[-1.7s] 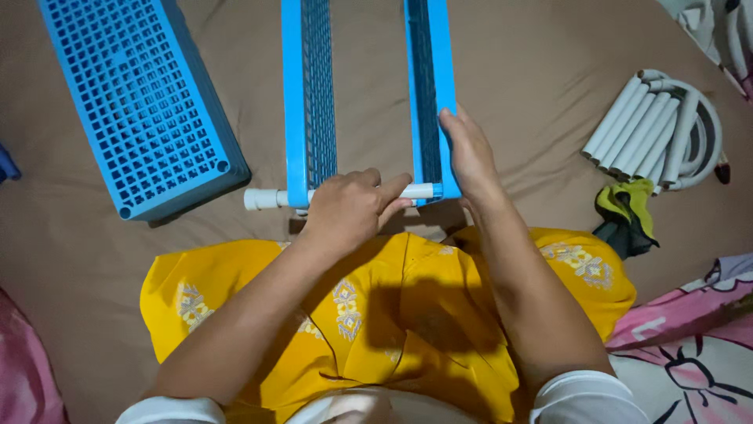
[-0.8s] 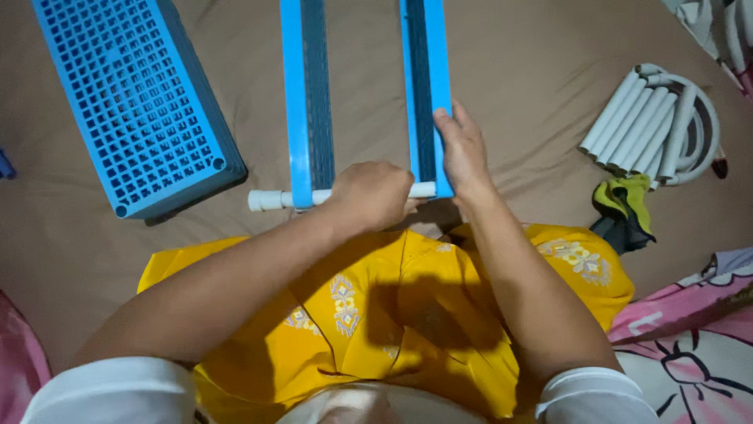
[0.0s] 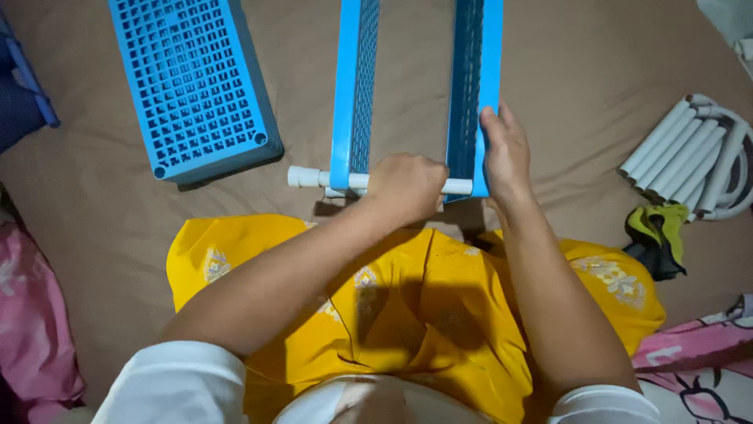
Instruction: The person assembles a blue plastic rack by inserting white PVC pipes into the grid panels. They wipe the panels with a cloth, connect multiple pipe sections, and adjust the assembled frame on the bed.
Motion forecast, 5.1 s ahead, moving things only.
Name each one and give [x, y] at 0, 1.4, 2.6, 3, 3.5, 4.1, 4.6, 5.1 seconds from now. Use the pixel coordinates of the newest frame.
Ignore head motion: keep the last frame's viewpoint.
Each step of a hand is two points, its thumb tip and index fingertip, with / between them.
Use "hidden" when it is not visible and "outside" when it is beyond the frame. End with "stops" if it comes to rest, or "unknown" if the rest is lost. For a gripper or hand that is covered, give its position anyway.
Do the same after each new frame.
blue two-tier plastic rack with white legs: [416, 88] [426, 84] [465, 27] [442, 18] [435, 1] [435, 1] [430, 29] [427, 33]
left hand: [435, 191]/[430, 186] [354, 209]/[346, 105] [364, 200]/[347, 138] [361, 115]/[335, 77] [425, 106]/[398, 51] [417, 57]/[390, 4] outside outside
right hand: [489, 109]/[477, 98] [499, 115]/[490, 107] [540, 106]/[530, 121] [488, 103]/[530, 51] [450, 95]/[481, 40] [446, 66]/[475, 12] outside outside

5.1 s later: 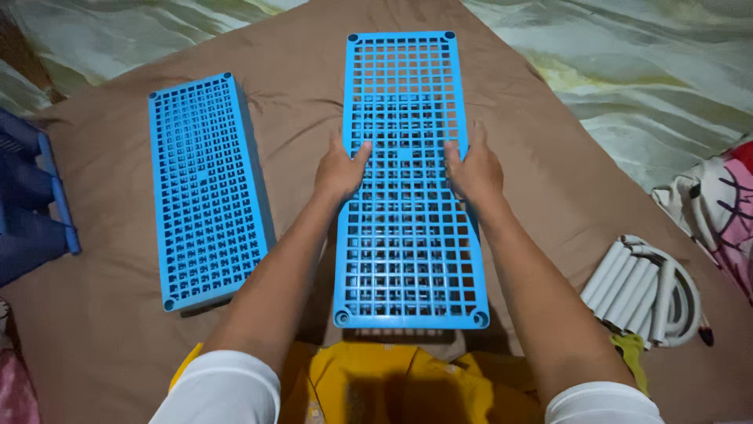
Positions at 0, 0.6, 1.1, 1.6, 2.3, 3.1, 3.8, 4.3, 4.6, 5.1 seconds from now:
blue two-tier plastic rack with white legs: [406, 177] [416, 165] [399, 160] [390, 151] [386, 171] stops
straight white PVC pipe: [662, 302] [662, 302] [662, 302] [662, 302] [662, 302] [658, 245] [574, 238] [548, 282] [489, 292] [529, 282]
left hand: [367, 144]/[340, 129] [357, 246]/[372, 246] [356, 253]/[360, 242] [341, 253]/[336, 236] [536, 287]/[535, 264] [518, 263]/[519, 262] [532, 247]/[524, 219] [467, 252]/[458, 227] [415, 272]/[416, 250] [434, 303]/[430, 281]
right hand: [446, 143]/[478, 116] [486, 241]/[473, 243] [470, 228]/[454, 228] [465, 224]/[444, 222] [600, 263]/[600, 259] [620, 278]/[631, 283] [546, 280]/[540, 268] [558, 271]/[550, 257] [509, 265]/[505, 245] [530, 248]/[515, 240]

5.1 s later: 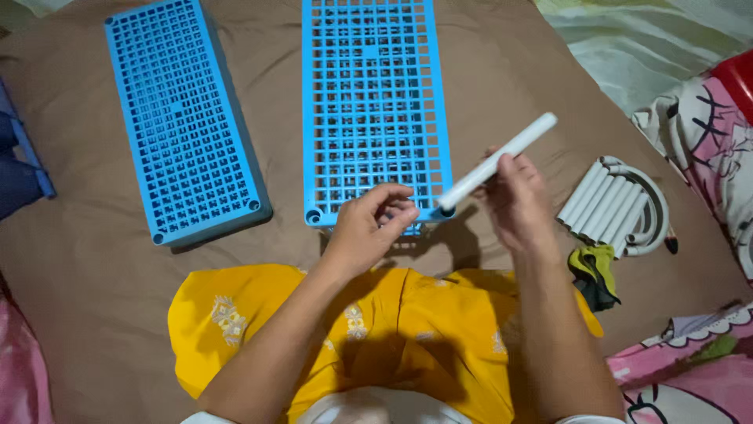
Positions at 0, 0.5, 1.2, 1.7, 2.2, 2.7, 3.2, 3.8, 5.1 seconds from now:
blue two-tier plastic rack with white legs: [373, 85] [373, 85] [351, 89] [376, 92] [393, 117] [385, 109] [383, 106] [399, 99] [426, 120]
straight white PVC pipe: [498, 161] [541, 201] [542, 230] stops
yellow-green and black cloth: [593, 276] [593, 276] [579, 245] [428, 177] [339, 146] [229, 148] [293, 74] [506, 79] [397, 131]
left hand: [413, 214]/[410, 195] [481, 227]/[486, 219] [336, 204]/[346, 192] [323, 207]/[327, 187] [318, 226]/[322, 204] [325, 225]/[265, 188] [321, 225]/[255, 196] [290, 177]/[226, 127] [359, 196]/[348, 155]
right hand: [504, 160]/[491, 156] [527, 203]/[545, 202] [566, 258]/[588, 242] [449, 208]/[452, 166] [406, 178]/[396, 138] [298, 175]/[271, 150] [364, 110]/[338, 77] [503, 87]/[539, 72] [417, 173]/[413, 134]

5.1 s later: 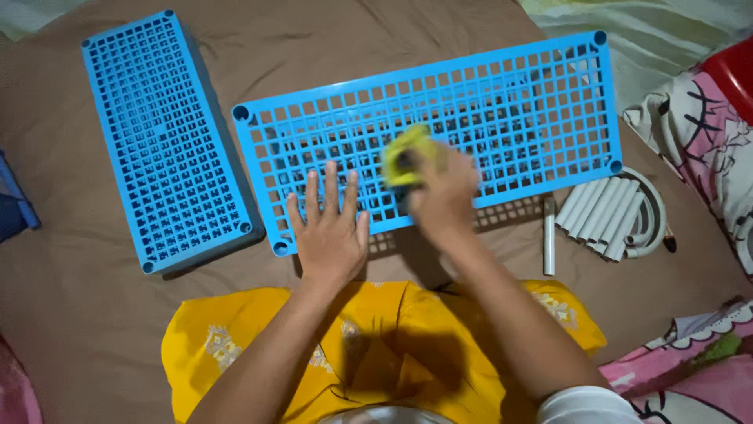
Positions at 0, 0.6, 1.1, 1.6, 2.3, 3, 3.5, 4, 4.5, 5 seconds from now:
blue two-tier plastic rack with white legs: [429, 141] [429, 141] [429, 141] [429, 141] [429, 141] [423, 145] [416, 139] [431, 169] [434, 170] [431, 156]
yellow-green and black cloth: [408, 163] [408, 98] [475, 105] [463, 82] [461, 165] [432, 174] [284, 203] [273, 196] [294, 114] [276, 160]
left hand: [364, 214]/[352, 174] [369, 220]/[363, 181] [382, 208]/[363, 169] [381, 206]/[364, 166] [369, 190]/[351, 150] [254, 163]/[204, 145] [241, 178]/[259, 155] [263, 207]/[289, 191] [284, 210]/[280, 187] [272, 190]/[282, 177]
right hand: [422, 189]/[417, 151] [423, 126]/[415, 90] [490, 142]/[488, 104] [464, 117]/[472, 79] [480, 191]/[473, 159] [438, 200]/[438, 162] [293, 231]/[273, 209] [284, 215]/[256, 196] [312, 147]/[291, 110] [286, 188]/[272, 145]

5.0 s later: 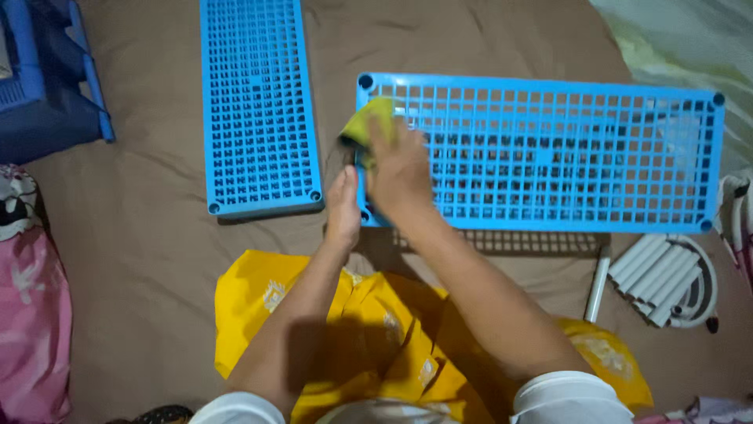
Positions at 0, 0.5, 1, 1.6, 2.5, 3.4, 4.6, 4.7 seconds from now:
blue two-tier plastic rack with white legs: [537, 157] [546, 142] [546, 142] [546, 142] [546, 142] [525, 121] [472, 130] [478, 114]
straight white PVC pipe: [598, 285] [598, 285] [598, 285] [598, 285] [598, 285] [602, 249] [659, 151] [655, 152]
yellow-green and black cloth: [367, 130] [419, 196] [584, 167] [684, 84] [685, 278] [634, 317] stops
left hand: [353, 159]/[361, 148] [362, 170]/[337, 130] [436, 179]/[427, 131] [431, 188]/[421, 142] [459, 154]/[458, 122] [444, 161]/[447, 158] [511, 229]/[467, 189] [496, 216]/[455, 172]
right hand: [372, 159]/[374, 113] [410, 218]/[418, 182] [546, 193]/[569, 163] [627, 122]/[672, 79] [663, 282]/[699, 278] [587, 251]/[594, 248] [620, 168]/[629, 168] [612, 174]/[625, 174]

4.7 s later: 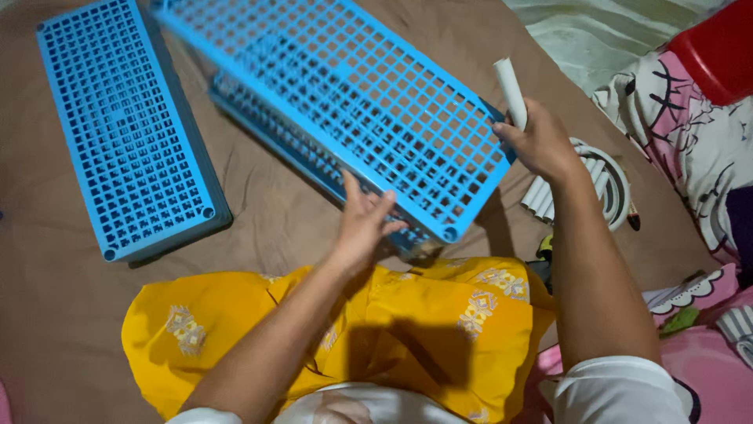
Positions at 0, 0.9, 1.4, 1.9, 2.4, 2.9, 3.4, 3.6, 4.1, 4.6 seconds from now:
blue two-tier plastic rack with white legs: [341, 100] [370, 93] [368, 101] [370, 102] [368, 103] [368, 103] [363, 100] [359, 101] [353, 106] [322, 123]
straight white PVC pipe: [513, 100] [498, 167] [347, 175] [311, 172] [281, 186] [268, 193] [277, 194] [286, 189] [373, 219] [407, 216]
left hand: [391, 196]/[348, 161] [293, 187]/[294, 164] [327, 222]/[312, 178] [323, 217]/[316, 199] [320, 217]/[314, 202] [323, 220]/[316, 203] [326, 222]/[312, 193] [334, 219]/[316, 178] [355, 224]/[345, 169] [363, 235]/[354, 191]
right hand: [496, 129]/[508, 126] [510, 158]/[504, 156] [371, 171]/[371, 166] [329, 186]/[338, 169] [305, 211]/[305, 190] [307, 214]/[302, 192] [312, 214]/[310, 194] [317, 205]/[311, 189] [443, 235]/[426, 207] [447, 236]/[455, 217]

